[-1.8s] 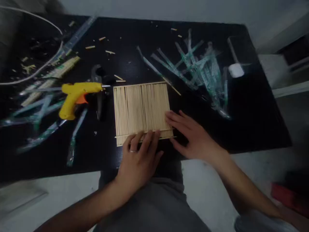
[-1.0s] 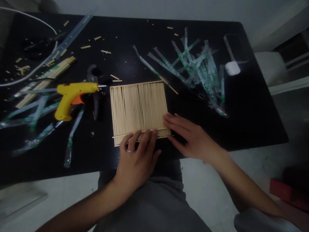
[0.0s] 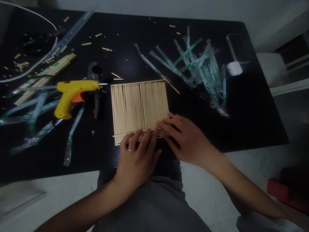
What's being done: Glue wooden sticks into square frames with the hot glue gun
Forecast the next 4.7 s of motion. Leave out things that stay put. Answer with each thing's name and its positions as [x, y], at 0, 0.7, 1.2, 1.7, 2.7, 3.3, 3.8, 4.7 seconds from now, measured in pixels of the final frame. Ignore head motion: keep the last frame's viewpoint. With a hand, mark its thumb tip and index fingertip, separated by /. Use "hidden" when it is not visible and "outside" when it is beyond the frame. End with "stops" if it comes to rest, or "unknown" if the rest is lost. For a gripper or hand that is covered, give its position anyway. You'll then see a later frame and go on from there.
right hand: [167, 136]/[155, 125] [167, 135]/[155, 125] [167, 136]/[157, 125] [168, 136]/[160, 126] [167, 136]/[159, 124] [168, 136]/[162, 120] [174, 135]/[167, 119] [170, 136]/[168, 115]

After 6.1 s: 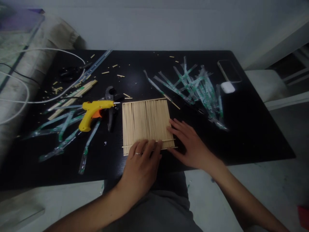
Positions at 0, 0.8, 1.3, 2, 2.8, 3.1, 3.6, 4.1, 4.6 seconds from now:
thin wooden stick: [148, 144] [149, 136] [149, 135] [149, 137] [149, 137] [149, 138] [147, 135] [143, 118] [146, 120]
left hand: [154, 154]/[162, 142] [152, 140]/[159, 139] [150, 138]/[161, 129] [160, 144]/[164, 128] [158, 151]/[158, 126] [157, 154]/[158, 132] [144, 139]/[149, 137] [144, 119]/[147, 116] [148, 128]/[152, 119]
right hand: [169, 147]/[165, 127] [168, 148]/[168, 124] stops

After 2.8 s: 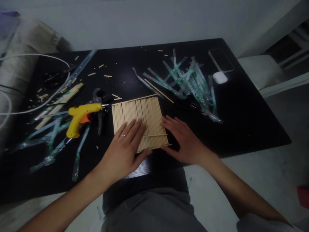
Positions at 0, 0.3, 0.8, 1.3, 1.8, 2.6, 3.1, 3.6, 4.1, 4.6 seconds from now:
thin wooden stick: [141, 137] [141, 138] [139, 135] [134, 118] [137, 120] [137, 124] [138, 125] stops
left hand: [151, 151]/[149, 125] [150, 154]/[150, 132] [136, 139]/[141, 137] [135, 119]/[138, 116] [139, 128]/[143, 118] [136, 133]/[142, 124] [147, 139]/[147, 121] [149, 142]/[153, 133] [147, 148]/[154, 144] [140, 128]/[140, 127]

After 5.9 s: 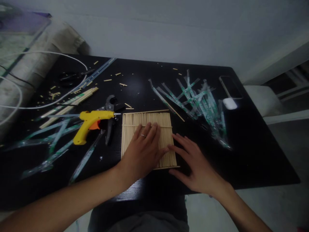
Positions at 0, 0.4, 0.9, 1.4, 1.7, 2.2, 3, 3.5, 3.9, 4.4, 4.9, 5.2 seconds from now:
left hand: [167, 148]/[161, 127] [167, 147]/[161, 127] [166, 146]/[159, 126] [164, 144]/[159, 127] [164, 145]/[160, 126] [164, 146]/[160, 126] [163, 144]/[160, 126] [158, 142]/[160, 126] [164, 147]/[160, 126] stops
right hand: [171, 168]/[169, 147] [166, 129]/[165, 114] [171, 118]/[166, 109] [172, 118]/[167, 110] [172, 118]/[166, 112] [172, 118]/[166, 115] [164, 132]/[165, 115] [163, 135]/[165, 114] [163, 135]/[165, 113] [163, 135]/[165, 113] [163, 135]/[165, 112] [170, 125]/[166, 111]

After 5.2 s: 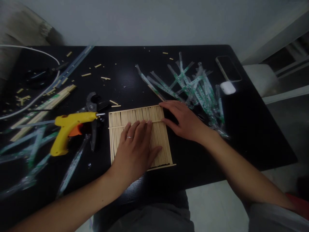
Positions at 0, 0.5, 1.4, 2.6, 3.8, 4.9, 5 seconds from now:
thin wooden stick: [137, 124] [136, 125] [83, 154] [33, 173] [49, 167] stops
left hand: [158, 145]/[152, 123] [145, 136]/[150, 121] [76, 165]/[80, 158] [57, 167]/[56, 162] [158, 173]/[157, 143] [158, 170]/[163, 147] [158, 170]/[162, 146]
right hand: [162, 120]/[156, 105] [160, 123]/[157, 105] [158, 125]/[156, 106] [164, 114]/[157, 106] [165, 114]/[157, 107] [159, 124]/[150, 113] [155, 132]/[147, 117]

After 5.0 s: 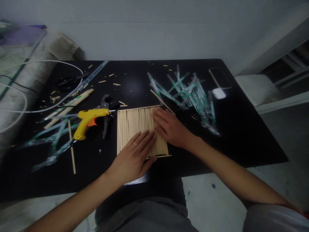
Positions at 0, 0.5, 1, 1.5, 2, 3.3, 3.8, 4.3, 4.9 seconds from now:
left hand: [156, 158]/[160, 137] [156, 158]/[158, 137] [157, 158]/[157, 137] [149, 163]/[150, 139] [145, 161]/[147, 139] [141, 160]/[148, 147] stops
right hand: [155, 126]/[149, 115] [160, 144]/[150, 130] [163, 166]/[155, 151] [156, 161]/[155, 134] [157, 156]/[151, 136] [157, 157]/[149, 145] stops

